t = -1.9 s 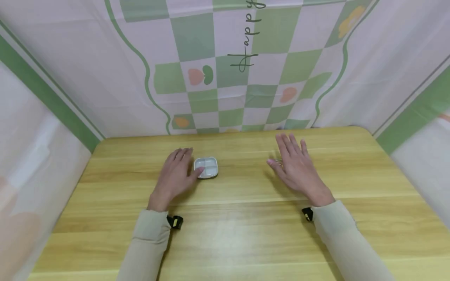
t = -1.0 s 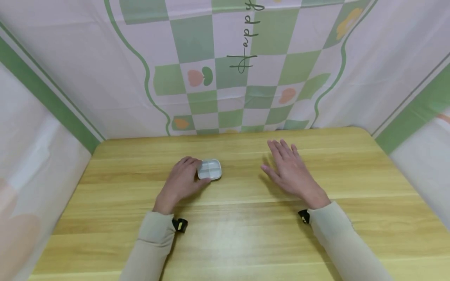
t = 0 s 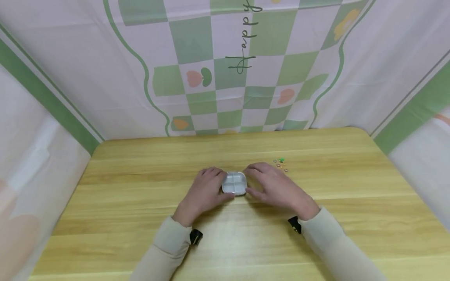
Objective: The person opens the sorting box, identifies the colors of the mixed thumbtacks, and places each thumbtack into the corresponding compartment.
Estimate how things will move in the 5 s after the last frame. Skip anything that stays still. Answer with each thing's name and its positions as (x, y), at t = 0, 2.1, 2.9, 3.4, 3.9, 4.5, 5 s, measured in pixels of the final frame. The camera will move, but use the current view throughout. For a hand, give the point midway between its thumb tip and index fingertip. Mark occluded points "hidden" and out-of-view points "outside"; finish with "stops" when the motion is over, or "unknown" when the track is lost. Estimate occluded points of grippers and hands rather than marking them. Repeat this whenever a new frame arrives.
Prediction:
right hand: (254, 181) (245, 191) (248, 191) (247, 190) (247, 191) (248, 185) (246, 172)

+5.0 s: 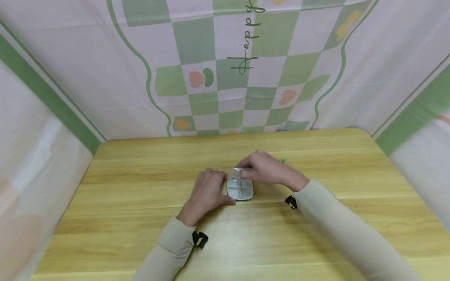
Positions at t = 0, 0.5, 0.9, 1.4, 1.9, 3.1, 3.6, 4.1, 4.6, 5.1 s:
right hand: (248, 172) (247, 165) (247, 167) (249, 166) (268, 159) (290, 165) (297, 169) stops

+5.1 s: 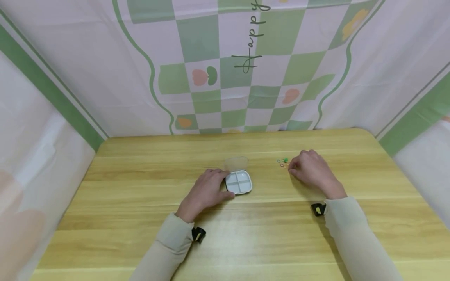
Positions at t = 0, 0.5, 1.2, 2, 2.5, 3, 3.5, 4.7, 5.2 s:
silver thumbtack: (289, 170) (290, 170) (290, 169) (287, 162) (276, 165) (262, 168) (249, 171) (243, 176) (242, 176)
right hand: (299, 171) (299, 170) (300, 169) (298, 165) (286, 166) (272, 169) (259, 172) (252, 175) (252, 176)

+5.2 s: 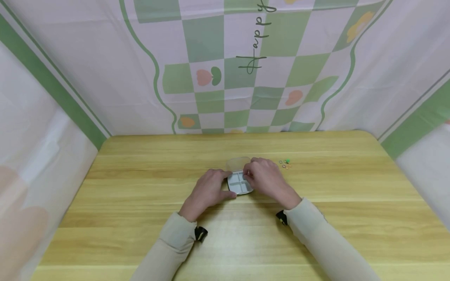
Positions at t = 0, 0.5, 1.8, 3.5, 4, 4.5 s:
right hand: (254, 176) (254, 176) (263, 172) (287, 161) (293, 160) (294, 163)

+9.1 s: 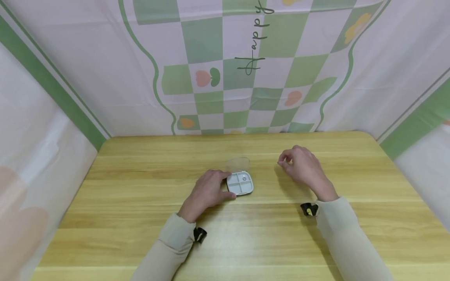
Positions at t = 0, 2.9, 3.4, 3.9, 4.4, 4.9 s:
silver thumbtack: (278, 163) (243, 174) (243, 174) (241, 177) stops
right hand: (289, 164) (253, 174) (252, 175) (253, 174) (261, 173) (271, 172)

